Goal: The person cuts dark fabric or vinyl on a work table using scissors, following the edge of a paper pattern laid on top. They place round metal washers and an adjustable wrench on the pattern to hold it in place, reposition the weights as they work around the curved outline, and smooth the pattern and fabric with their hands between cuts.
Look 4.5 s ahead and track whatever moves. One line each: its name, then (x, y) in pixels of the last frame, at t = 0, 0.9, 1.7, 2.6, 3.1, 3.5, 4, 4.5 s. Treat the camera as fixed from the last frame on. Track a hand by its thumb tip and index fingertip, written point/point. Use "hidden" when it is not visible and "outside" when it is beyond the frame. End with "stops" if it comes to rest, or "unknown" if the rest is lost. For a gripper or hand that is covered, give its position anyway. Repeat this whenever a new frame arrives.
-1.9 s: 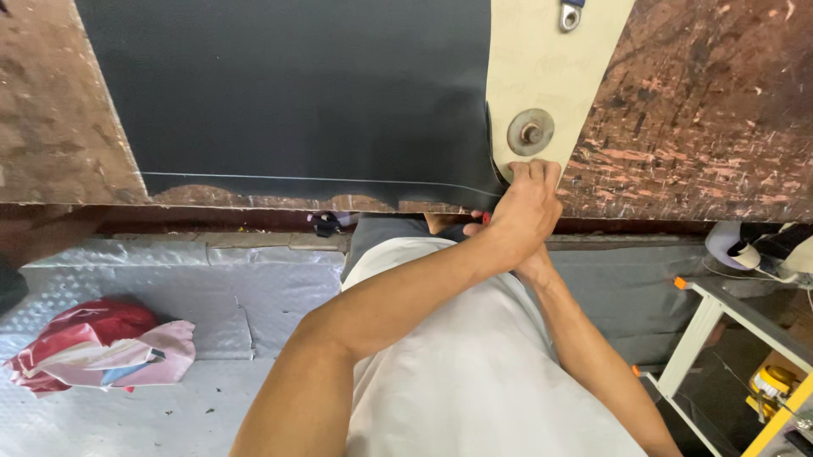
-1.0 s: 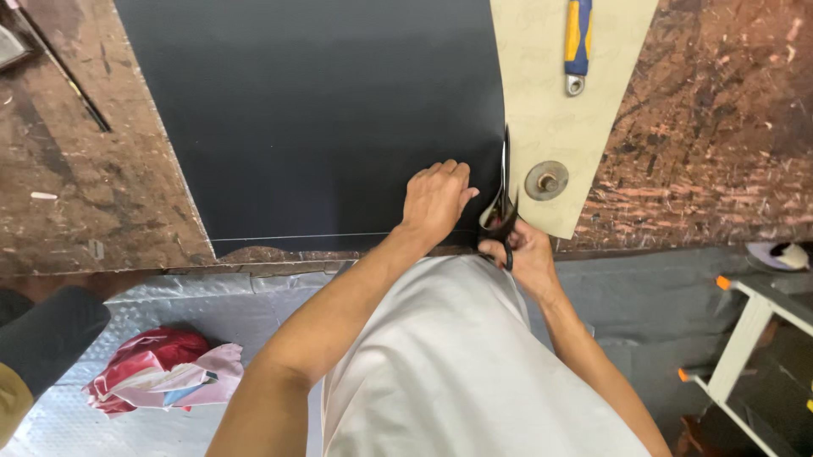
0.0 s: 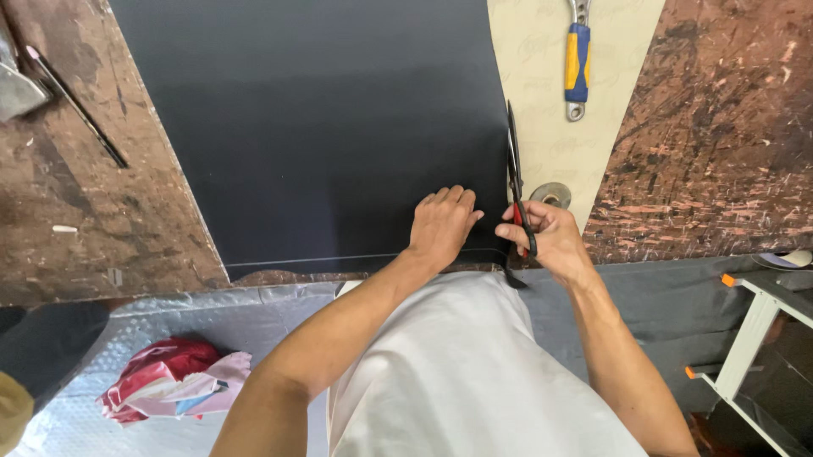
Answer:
large scissors with red and black handles: (516, 184) (516, 141) (522, 96) (550, 93) (560, 93) (551, 109) (524, 131) (518, 131)
left hand: (478, 214)/(467, 209) (485, 214)/(472, 207) (492, 176)/(478, 165) (507, 185)/(505, 180) (508, 196)/(515, 187) (500, 200)/(505, 191) (463, 134)/(464, 116) (451, 120)/(439, 81)
right hand: (499, 231)/(506, 222) (501, 190)/(510, 185) (505, 139)/(512, 136) (525, 135)/(533, 133) (530, 140)/(533, 133) (532, 156)/(537, 150) (506, 182)/(515, 176) (499, 175)/(508, 166)

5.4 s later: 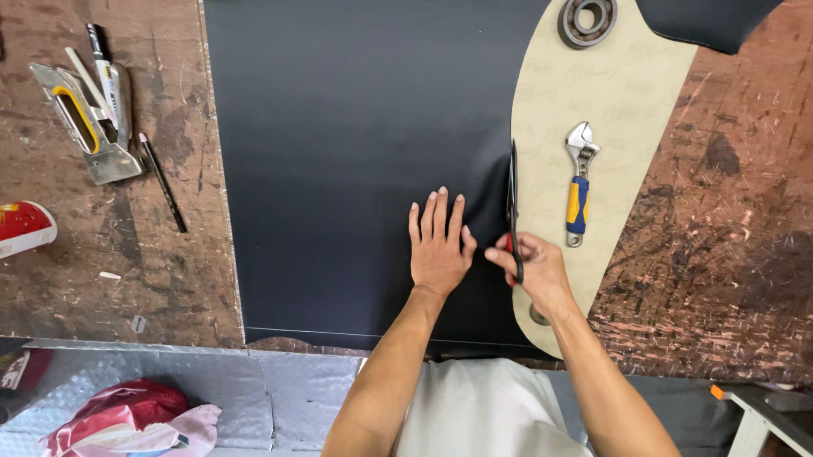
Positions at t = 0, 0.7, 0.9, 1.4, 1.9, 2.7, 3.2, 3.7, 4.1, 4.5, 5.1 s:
large scissors with red and black handles: (513, 213) (510, 185) (510, 174) (510, 141) (508, 116) (510, 84) (513, 67) (512, 63) (515, 51) (519, 35) (522, 19)
left hand: (465, 228)/(459, 197) (467, 230)/(461, 198) (467, 231)/(461, 200) (470, 234)/(463, 202) (468, 236)/(462, 205) (467, 239)/(461, 208) (467, 241)/(461, 209) (464, 242)/(458, 212) stops
right hand: (490, 254)/(498, 248) (483, 222)/(491, 221) (481, 209)/(488, 210) (479, 175)/(484, 182) (474, 143)/(478, 154) (477, 98)/(479, 115) (482, 75)/(481, 95) (479, 75)/(477, 94) (483, 59)/(479, 82) (489, 34)/(483, 60) (497, 4)/(487, 41)

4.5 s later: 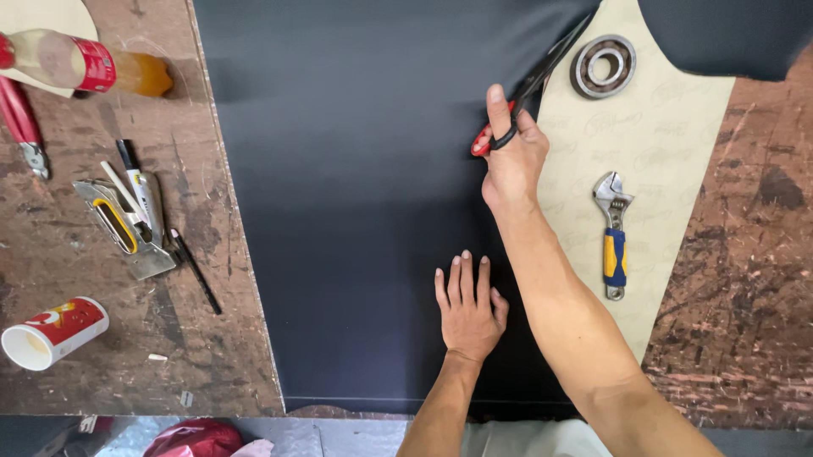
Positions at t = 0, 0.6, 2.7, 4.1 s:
large scissors with red and black handles: (530, 86) (531, 71) hidden outside
flat round metal washer: (583, 366) (583, 366) (583, 366) (691, 357)
left hand: (492, 289)/(483, 260) (491, 291)/(482, 260) (543, 263)/(516, 230) (636, 335)/(627, 298)
right hand: (498, 87)/(494, 110) (503, 60)/(496, 93) (549, 77)/outside (660, 321)/(671, 289)

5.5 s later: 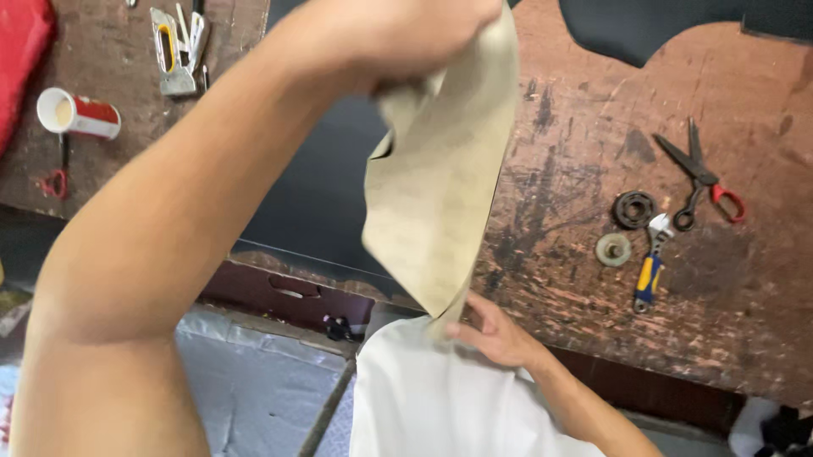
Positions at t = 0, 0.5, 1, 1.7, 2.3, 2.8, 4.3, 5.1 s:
curved beige pattern piece: (445, 171) (396, 167) (408, 123) (400, 108) (401, 114) (392, 111) (384, 180) (387, 163)
curved black vinyl piece with beige backing: (381, 150) (384, 45) (447, 270) (449, 214) (514, 327) (355, 117) (314, 153) (316, 125)
left hand: (474, 13)/(466, 43) (414, 162)/(410, 117) (431, 122)/(437, 82) (419, 185)/(423, 142) (426, 212)/(434, 185) (310, 190)/(309, 176) (346, 164)/(334, 120) (361, 171)/(370, 138)
right hand: (453, 323)/(445, 286) (445, 226)/(440, 221) (474, 313)/(465, 318) (430, 240)/(473, 212) (531, 340)/(526, 325) (379, 137)/(397, 94) (413, 226)/(436, 194) (406, 217)/(432, 185)

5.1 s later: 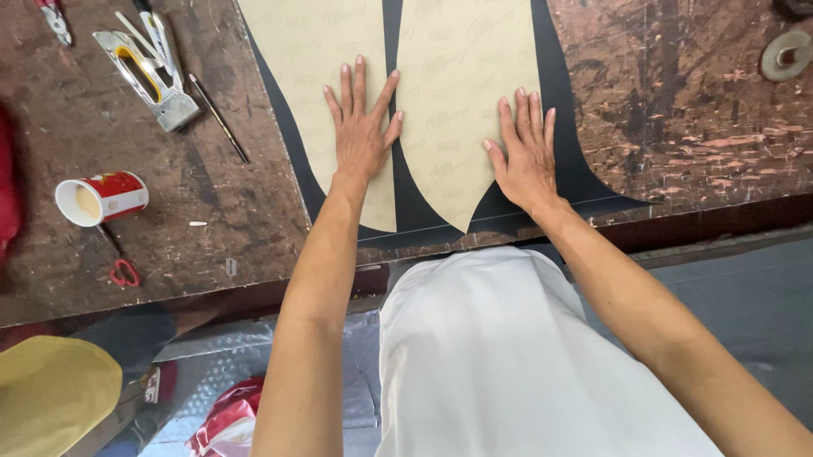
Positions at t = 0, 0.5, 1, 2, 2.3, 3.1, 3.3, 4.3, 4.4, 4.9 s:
curved black vinyl piece with beige backing: (333, 83) (326, 61) (331, 71) (335, 81) (337, 85) (353, 130) (351, 121) (344, 95) (342, 93) (348, 124)
left hand: (404, 112)/(399, 67) (404, 108)/(396, 62) (411, 111)/(396, 65) (410, 111)/(394, 65) (402, 129)/(364, 82) (418, 159)/(381, 114) (437, 170)/(405, 119) (435, 169)/(405, 120) stops

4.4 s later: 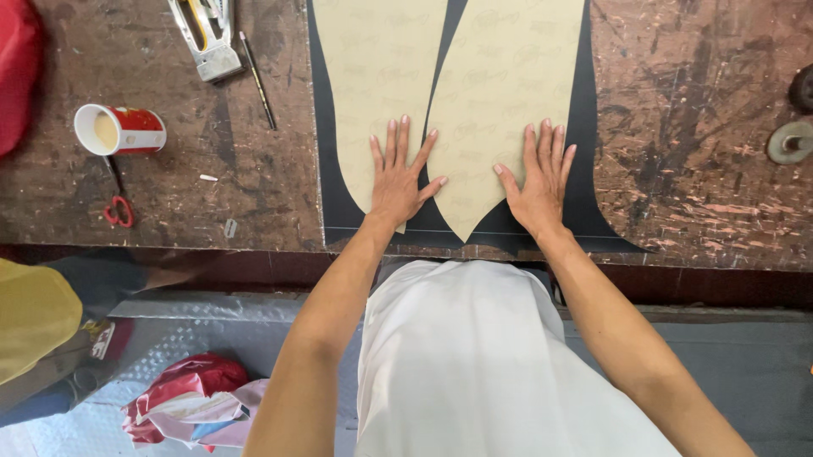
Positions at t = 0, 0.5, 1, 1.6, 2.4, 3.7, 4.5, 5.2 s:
adjustable wrench with blue and yellow handle: hidden hidden hidden hidden hidden outside (801, 147) (768, 147)
dark round ball bearing: (803, 89) (803, 89) (803, 89) (803, 89) (803, 89) (703, 87) (517, 102) (515, 115)
curved black vinyl piece with beige backing: (379, 86) (377, 117) (378, 109) stops
left hand: (449, 179)/(435, 128) (444, 181)/(431, 130) (443, 184)/(426, 129) (445, 185)/(427, 129) (440, 183)/(422, 128) (468, 201)/(447, 147) (462, 253)/(457, 228) (529, 139)/(516, 99)
right hand: (494, 163)/(531, 117) (494, 165)/(531, 120) (491, 170)/(528, 124) (491, 172)/(529, 125) (494, 169)/(530, 123) (668, 106)/(711, 56) (754, 160)/(803, 115) (756, 148)/(770, 134)

